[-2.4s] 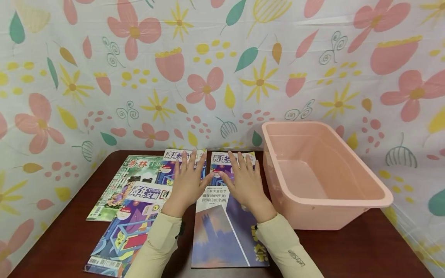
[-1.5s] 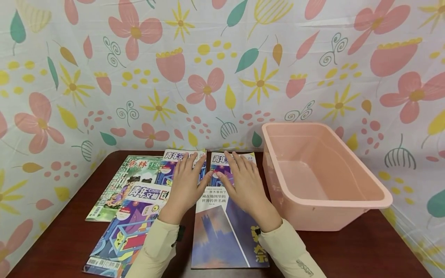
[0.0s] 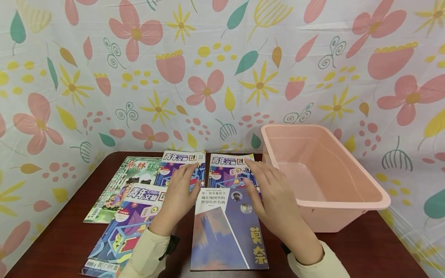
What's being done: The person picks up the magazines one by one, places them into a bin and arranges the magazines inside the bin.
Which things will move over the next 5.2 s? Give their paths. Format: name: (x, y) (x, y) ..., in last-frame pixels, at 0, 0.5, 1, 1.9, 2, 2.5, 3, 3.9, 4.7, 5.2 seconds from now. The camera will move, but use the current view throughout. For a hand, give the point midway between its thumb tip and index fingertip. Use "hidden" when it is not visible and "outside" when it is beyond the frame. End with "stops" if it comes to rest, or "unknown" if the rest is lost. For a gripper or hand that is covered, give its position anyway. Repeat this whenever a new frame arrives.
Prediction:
left hand: (207, 173) (207, 174) (206, 178) (205, 186) (205, 187) (203, 192) (204, 201) (207, 207) (205, 208) (203, 212)
right hand: (251, 171) (268, 175) (290, 183) (316, 194) (318, 195) (324, 202) (328, 204) stops

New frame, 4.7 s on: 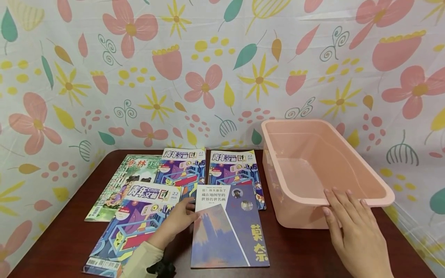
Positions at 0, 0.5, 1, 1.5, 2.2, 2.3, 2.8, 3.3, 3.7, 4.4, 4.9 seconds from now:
purple and white Monet art book: (228, 223) (228, 223) (231, 224) (233, 223) (236, 225) (236, 225) (233, 220) (232, 212) (231, 206) (229, 192) (228, 181)
left hand: (204, 206) (203, 210) (208, 214) (211, 215) (214, 215) (213, 214) (213, 209) (211, 204) (208, 199) (204, 188) (204, 177)

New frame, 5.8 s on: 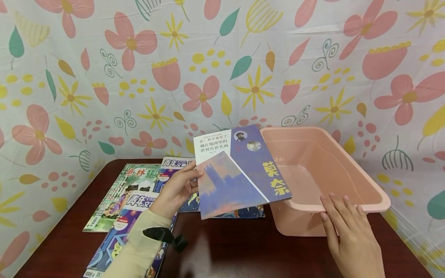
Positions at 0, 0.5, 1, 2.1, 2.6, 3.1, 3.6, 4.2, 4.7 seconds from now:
purple and white Monet art book: (235, 168) (245, 159) (254, 156) (273, 149) (281, 147) (293, 145) (303, 147) (309, 152) (314, 157)
left hand: (209, 165) (218, 156) (228, 152) (246, 144) (256, 143) (266, 141) (276, 141) (280, 144) (289, 147)

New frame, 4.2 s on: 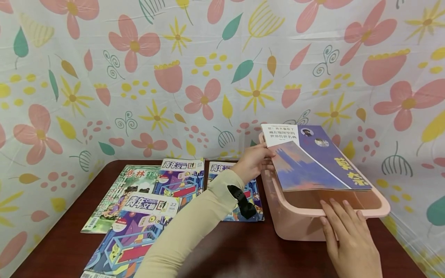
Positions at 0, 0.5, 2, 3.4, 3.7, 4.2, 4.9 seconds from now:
purple and white Monet art book: (309, 155) (314, 161) (298, 191) stops
left hand: (281, 147) (290, 151) (285, 146) (249, 150) (235, 153) (210, 156) (169, 169)

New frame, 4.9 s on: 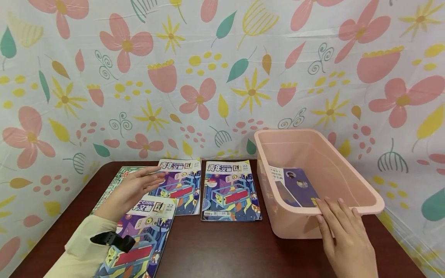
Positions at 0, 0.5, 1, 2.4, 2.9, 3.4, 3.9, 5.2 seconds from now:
purple cartoon-cover Youth Digest magazine: (131, 241) (131, 241) (131, 241) (131, 241) (131, 241) (130, 239) (134, 239) (139, 236)
left hand: (165, 170) (141, 184) (123, 201) (115, 216) (117, 218) (119, 221) (122, 223) (130, 218)

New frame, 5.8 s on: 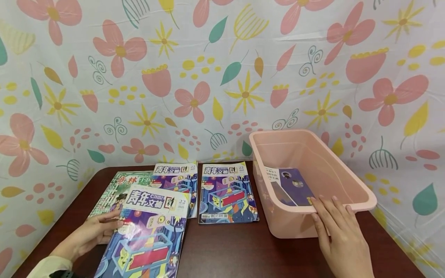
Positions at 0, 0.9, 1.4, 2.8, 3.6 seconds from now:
purple cartoon-cover Youth Digest magazine: (145, 234) (156, 221) (162, 216) (174, 197) (188, 182)
left hand: (129, 217) (132, 206) (135, 202) (148, 187) (161, 175)

